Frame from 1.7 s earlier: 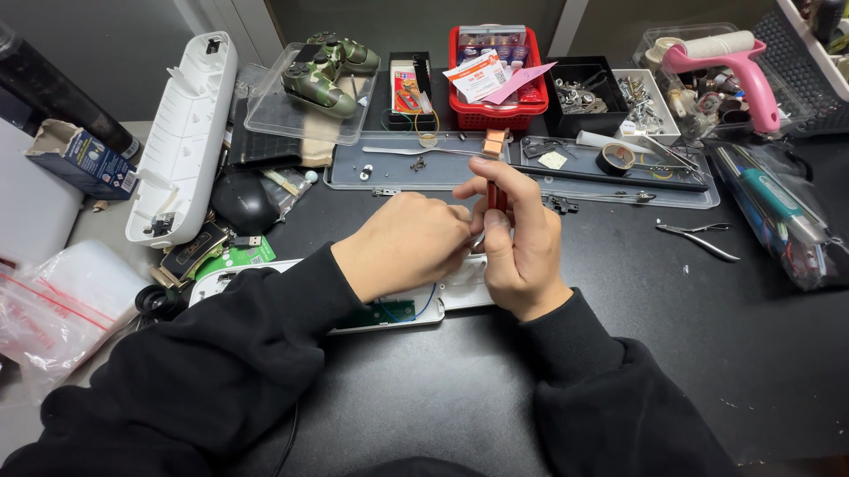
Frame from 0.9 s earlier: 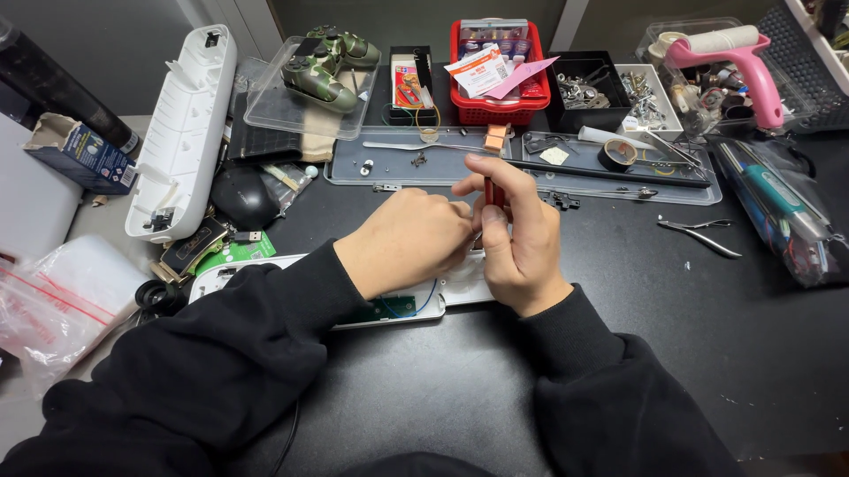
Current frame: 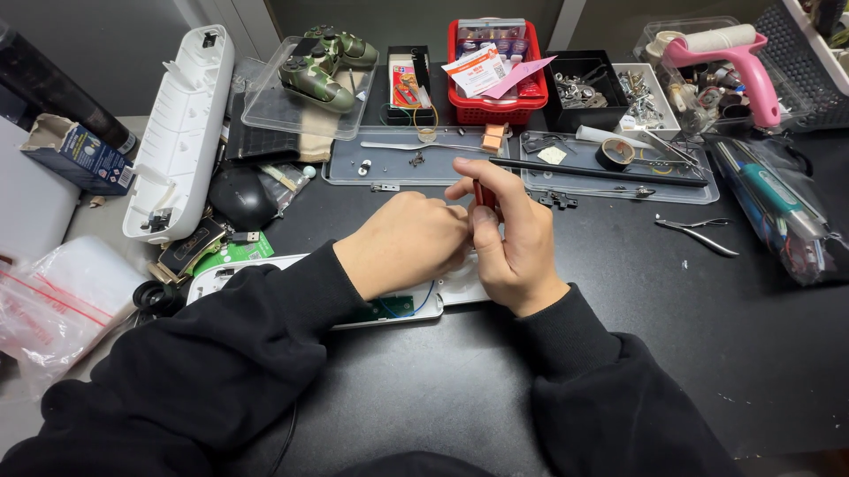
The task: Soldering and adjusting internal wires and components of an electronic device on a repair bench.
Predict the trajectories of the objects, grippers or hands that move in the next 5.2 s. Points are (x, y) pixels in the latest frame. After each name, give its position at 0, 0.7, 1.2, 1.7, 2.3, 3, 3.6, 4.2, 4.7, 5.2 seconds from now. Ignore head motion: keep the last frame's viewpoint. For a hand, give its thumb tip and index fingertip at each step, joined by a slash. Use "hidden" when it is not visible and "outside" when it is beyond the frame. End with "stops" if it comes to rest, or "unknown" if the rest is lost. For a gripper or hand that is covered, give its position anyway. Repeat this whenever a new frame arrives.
red-handled screwdriver: (484, 199) (483, 199) (483, 199) (483, 199) (479, 200) (477, 201) (467, 203) (475, 202) (485, 199) (497, 195)
left hand: (459, 251)/(446, 242) (455, 251)/(441, 244) (455, 252)/(439, 244) (454, 253)/(440, 242) (462, 255)/(437, 245) (463, 253)/(439, 245) (457, 259)/(436, 255) (459, 248)/(431, 242) (452, 242)/(424, 235) (444, 209)/(420, 203)
right hand: (485, 208)/(461, 163) (485, 209)/(462, 163) (484, 208)/(462, 164) (485, 208)/(462, 163) (480, 202)/(455, 163) (476, 205)/(452, 163) (467, 205)/(436, 172) (472, 203)/(445, 164) (483, 205)/(467, 168) (494, 199)/(484, 158)

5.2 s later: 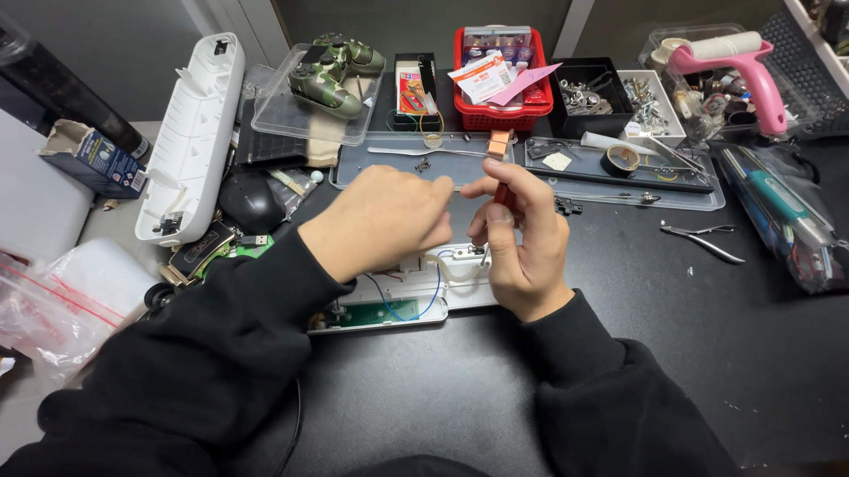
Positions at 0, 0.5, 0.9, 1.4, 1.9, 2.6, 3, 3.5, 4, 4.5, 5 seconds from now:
red-handled screwdriver: (501, 200) (503, 199) (501, 204) (495, 198) (496, 198) (483, 200) (483, 205) (485, 207) (483, 202) (490, 206) (490, 199)
left hand: (449, 213)/(426, 208) (426, 179)/(404, 190) (415, 199)/(412, 189) (419, 193)/(429, 196) (453, 236)/(453, 233) (455, 234)/(474, 244) (452, 228)/(468, 237) (449, 233)/(463, 248) stops
right hand: (499, 205)/(489, 164) (504, 204)/(493, 163) (516, 200)/(512, 177) (499, 202)/(494, 176) (499, 199)/(493, 175) (464, 196)/(474, 166) (463, 201)/(468, 177) (467, 208)/(468, 189) (472, 201)/(468, 178) (504, 196)/(495, 177) (471, 202)/(491, 158)

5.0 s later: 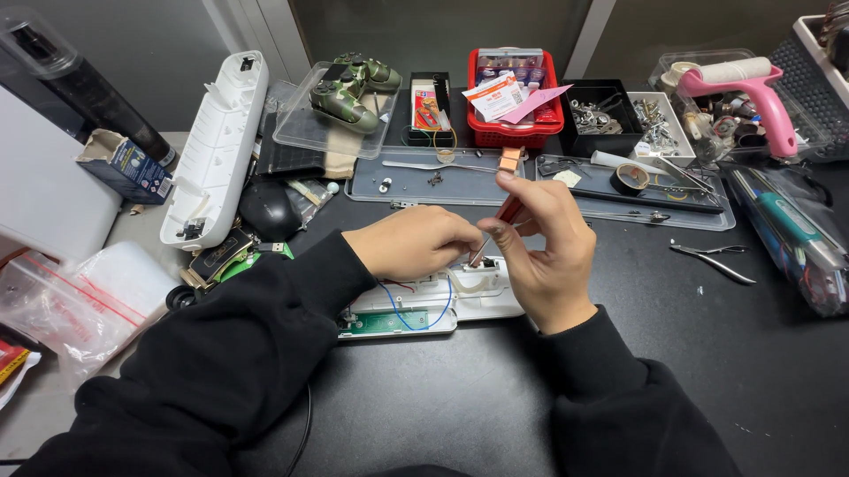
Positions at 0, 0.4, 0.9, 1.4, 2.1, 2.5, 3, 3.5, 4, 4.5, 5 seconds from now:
right hand: (487, 216)/(507, 175) (495, 213)/(511, 174) (510, 212)/(511, 177) (529, 220)/(515, 187) (488, 218)/(499, 185) (477, 228)/(507, 174) (485, 219)/(498, 180) (513, 222)/(501, 185) (482, 220)/(506, 179) (498, 211)/(510, 177) (524, 218)/(511, 180)

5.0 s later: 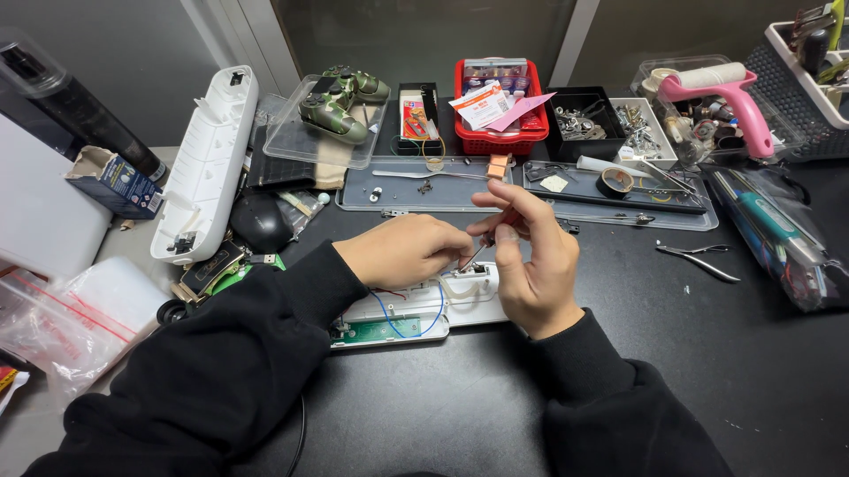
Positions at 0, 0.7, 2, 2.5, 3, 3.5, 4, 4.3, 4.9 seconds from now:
red-handled screwdriver: (499, 224) (496, 219) (494, 221) (493, 217) (500, 217) (533, 210) (524, 211) stops
right hand: (509, 223)/(495, 186) (475, 225)/(495, 179) (471, 224)/(493, 182) (472, 228)/(501, 175) (489, 226)/(500, 177) (529, 221)/(542, 170) (521, 216)/(521, 166) stops

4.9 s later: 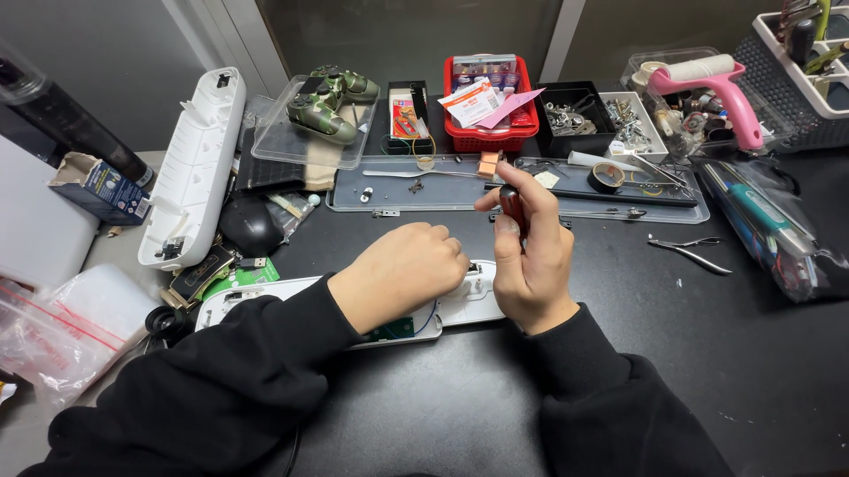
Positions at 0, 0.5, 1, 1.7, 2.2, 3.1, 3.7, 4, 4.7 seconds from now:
right hand: (510, 212)/(503, 164) (509, 215)/(502, 169) (508, 215)/(498, 169) (504, 214)/(492, 167) (503, 215)/(490, 169) (502, 215)/(487, 169) (502, 216)/(486, 173) stops

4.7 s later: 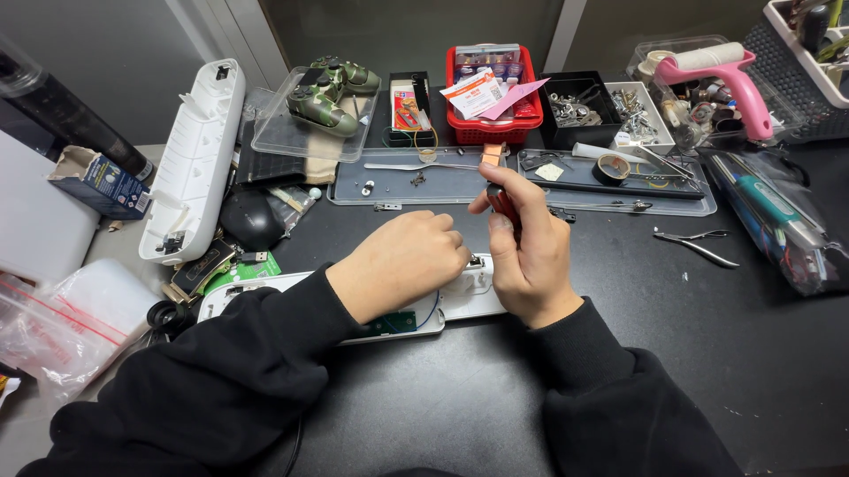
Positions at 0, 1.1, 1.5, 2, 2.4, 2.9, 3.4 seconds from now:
red-handled screwdriver: (501, 205) (490, 244) (502, 241) (498, 247) stops
left hand: (445, 260)/(445, 265) (443, 234)/(444, 236) stops
right hand: (503, 210)/(486, 167) (470, 259)/(478, 249) (485, 264)/(489, 259) (485, 261)/(489, 259) (489, 266)/(492, 260) (489, 270)/(497, 266) (484, 264)/(497, 266)

